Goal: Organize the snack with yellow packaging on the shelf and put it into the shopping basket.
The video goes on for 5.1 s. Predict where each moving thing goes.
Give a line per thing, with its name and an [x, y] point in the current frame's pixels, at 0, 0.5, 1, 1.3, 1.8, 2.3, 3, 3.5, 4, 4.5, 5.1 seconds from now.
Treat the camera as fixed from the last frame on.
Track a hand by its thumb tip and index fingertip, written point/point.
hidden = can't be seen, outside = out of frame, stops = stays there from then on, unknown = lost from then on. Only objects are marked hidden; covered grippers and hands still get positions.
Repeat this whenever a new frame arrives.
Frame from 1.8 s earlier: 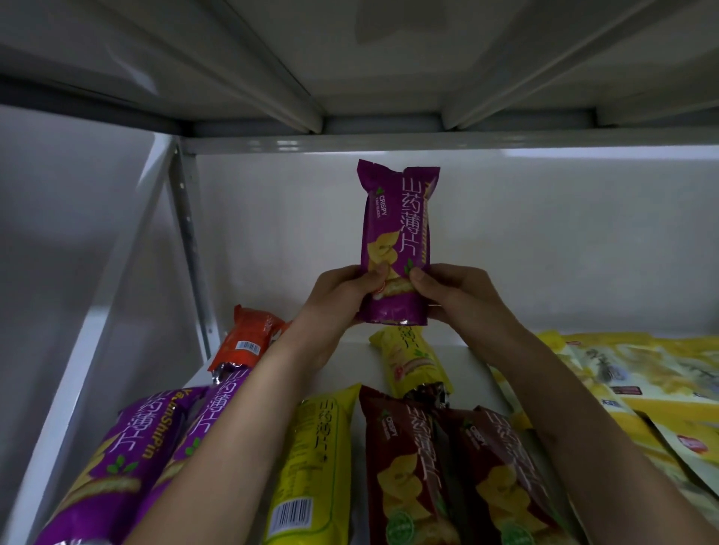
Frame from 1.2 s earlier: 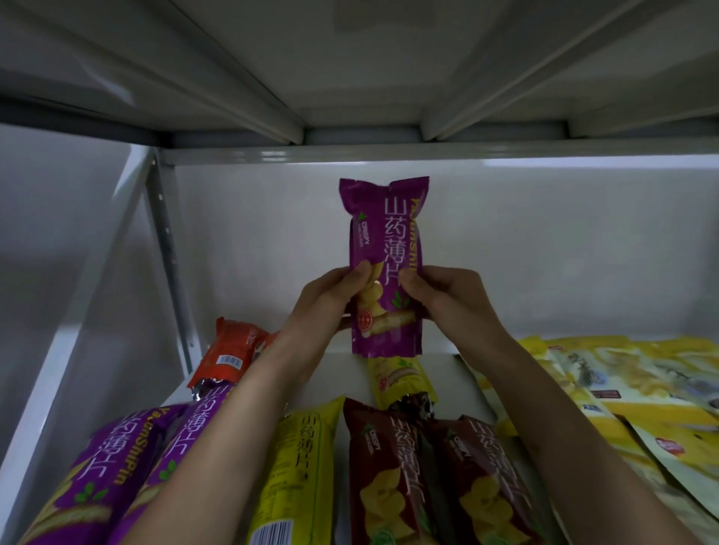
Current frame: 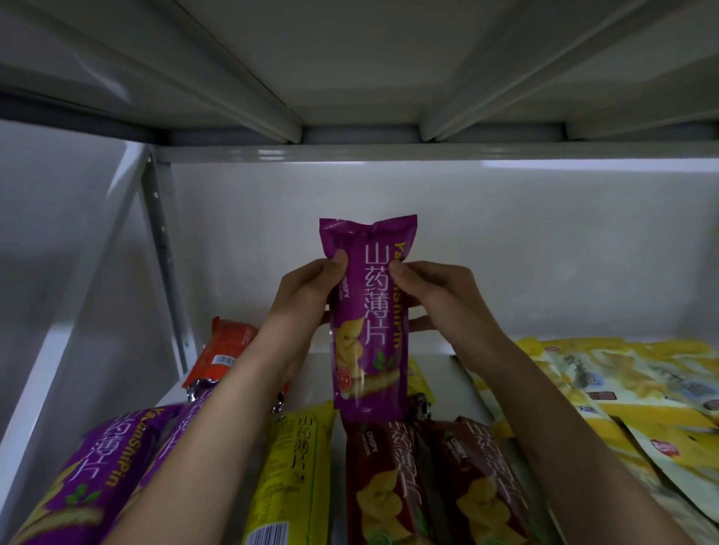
purple yam chip packet: [370, 317] [372, 318] [379, 328] [375, 327] [375, 325] [374, 319] [382, 303] [391, 297] [389, 289] [387, 264] [379, 249]
left hand: [343, 253]/[360, 268] [346, 251]/[361, 267] [358, 247]/[375, 255] [357, 257]/[368, 245] [350, 253]/[365, 251] [358, 254]/[367, 266] [384, 265]/[385, 275] [393, 285]/[395, 290] [393, 286]/[394, 295] [387, 275]/[388, 284] [358, 248]/[369, 269]
right hand: [396, 263]/[382, 277] [398, 260]/[384, 275] [394, 258]/[388, 258] [391, 257]/[384, 260] [400, 247]/[386, 254] [403, 250]/[388, 263] [402, 261]/[393, 264] [411, 255]/[398, 267] [406, 262]/[395, 271] [400, 265]/[389, 271] [382, 293]/[371, 286]

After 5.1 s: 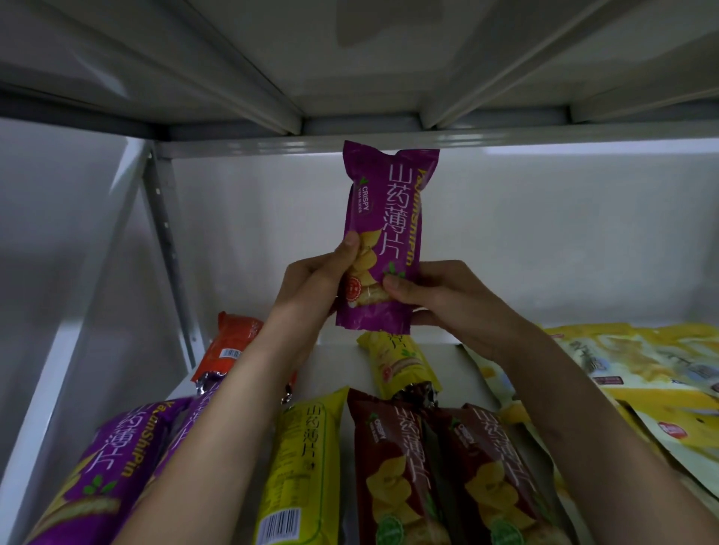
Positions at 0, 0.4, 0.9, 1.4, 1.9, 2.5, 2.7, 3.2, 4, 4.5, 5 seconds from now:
purple yam chip packet: [383, 238] [386, 229] [405, 234] [398, 250] [390, 265] [379, 288] [386, 292] [386, 310] [359, 302] [339, 326] [345, 349]
left hand: [362, 238]/[373, 259] [373, 260]/[374, 259] [385, 284]/[386, 280] [382, 281]/[382, 278] [371, 266]/[379, 266] [357, 255]/[368, 256] [360, 243]/[374, 257] [358, 247]/[374, 259] [354, 246]/[344, 241] [336, 289]/[312, 290] [346, 344]/[328, 364]
right hand: [387, 282]/[376, 277] [393, 278]/[377, 274] [411, 248]/[396, 260] [410, 244]/[391, 262] [413, 240]/[388, 254] [415, 233]/[390, 252] [418, 241]/[402, 253] [408, 237]/[394, 245] [374, 276]/[372, 273] [356, 350]/[348, 309] [350, 373]/[342, 369]

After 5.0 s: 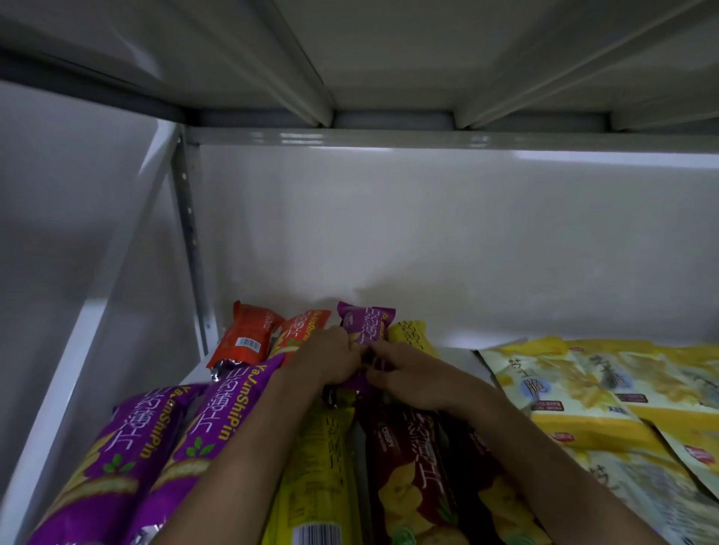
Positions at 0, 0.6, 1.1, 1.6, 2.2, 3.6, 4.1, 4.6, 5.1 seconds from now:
purple yam chip packet: [362, 346] [342, 361] [341, 366] [275, 367] stops
red yam chip packet: [298, 334] [300, 351] [295, 351] [294, 343] [316, 297] [327, 249] [318, 263] [319, 271] [331, 273]
left hand: [364, 342]/[345, 360] [314, 332]/[292, 339] [307, 332]/[281, 341] [294, 345]/[291, 347] [312, 317]/[298, 298] [306, 212]/[328, 225] [298, 205]/[321, 224] [300, 203]/[324, 219] [307, 206]/[333, 223]
right hand: [369, 371]/[359, 366] [360, 358]/[358, 344] [351, 349]/[349, 356] [312, 347]/[315, 360] [307, 319]/[321, 324] [344, 247]/[345, 249] [346, 247]/[344, 249] [346, 262]/[340, 257] [367, 225]/[356, 223]

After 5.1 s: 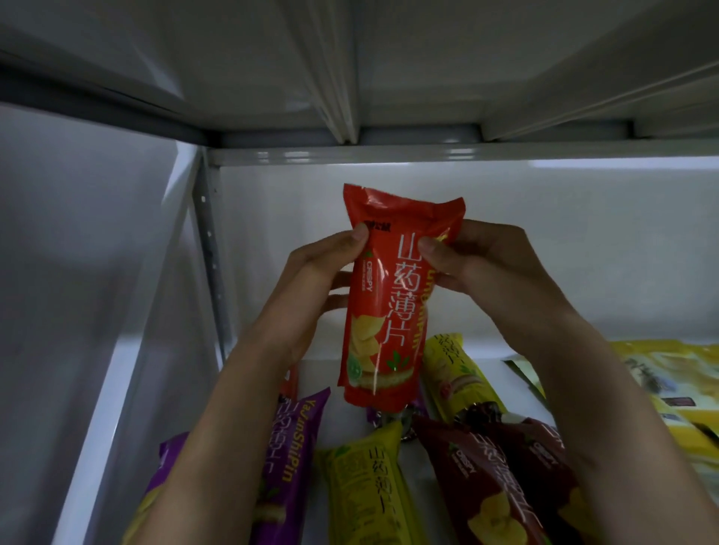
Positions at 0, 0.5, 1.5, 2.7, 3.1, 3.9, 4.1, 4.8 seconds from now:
red yam chip packet: [392, 297] [386, 315] [396, 324] [393, 294] [392, 291] [402, 273] [400, 267] [408, 244]
left hand: [365, 229]/[385, 243] [366, 238]/[383, 239] [387, 246]/[399, 246] [387, 255]/[395, 257] [383, 257]/[390, 255] [395, 283]/[403, 279] [396, 284]/[401, 281] [396, 281]/[399, 269]
right hand: [425, 245]/[412, 243] [421, 243]/[409, 248] [418, 237]/[412, 250] [416, 241]/[410, 252] [407, 252]/[403, 257] [416, 246]/[413, 273] [413, 247]/[406, 269] [408, 282]/[408, 266]

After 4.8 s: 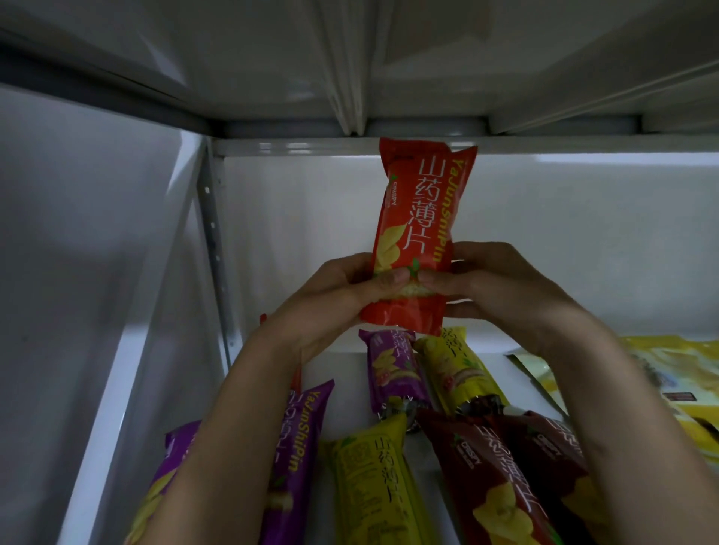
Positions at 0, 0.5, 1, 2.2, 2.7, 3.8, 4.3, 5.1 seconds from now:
red yam chip packet: [417, 236] [406, 226] [410, 230] [396, 246] [390, 263] [392, 304] [399, 318] [411, 307]
left hand: [404, 273]/[406, 262] [392, 239]/[404, 249] [402, 256]/[394, 244] [380, 245]/[388, 252] [370, 238]/[383, 251] [376, 233]/[386, 227] [380, 231]/[393, 233] [396, 242]/[405, 245]
right hand: [416, 275]/[415, 258] [434, 251]/[431, 249] [415, 253]/[422, 249] [413, 243]/[403, 249] [419, 234]/[404, 238] [416, 233]/[406, 230] [417, 228]/[414, 227] [425, 229]/[418, 238]

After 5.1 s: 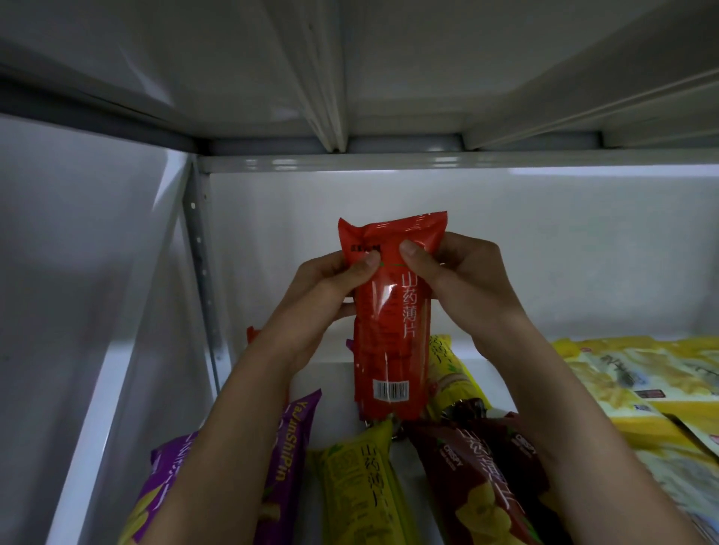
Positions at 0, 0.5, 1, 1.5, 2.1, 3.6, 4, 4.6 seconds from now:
red yam chip packet: [392, 316] [396, 300] [403, 282] [390, 277] [330, 342] [321, 386] stops
red yam chip packet: [253, 335] [253, 335] [253, 335] [253, 335] [253, 335] [292, 299] [355, 263] [370, 259]
left hand: [377, 255]/[385, 256] [384, 276]/[391, 271] [389, 296]/[397, 289] [392, 304]/[382, 292] [335, 339]/[317, 357] [309, 327]/[290, 318] [355, 292]/[355, 287] [362, 301]/[366, 291]
right hand: [403, 242]/[397, 250] [420, 233]/[410, 250] [417, 248]/[411, 260] [408, 247]/[398, 267] [332, 327]/[348, 331] [330, 313]/[337, 334] [380, 286]/[371, 289] [393, 311]/[385, 289]

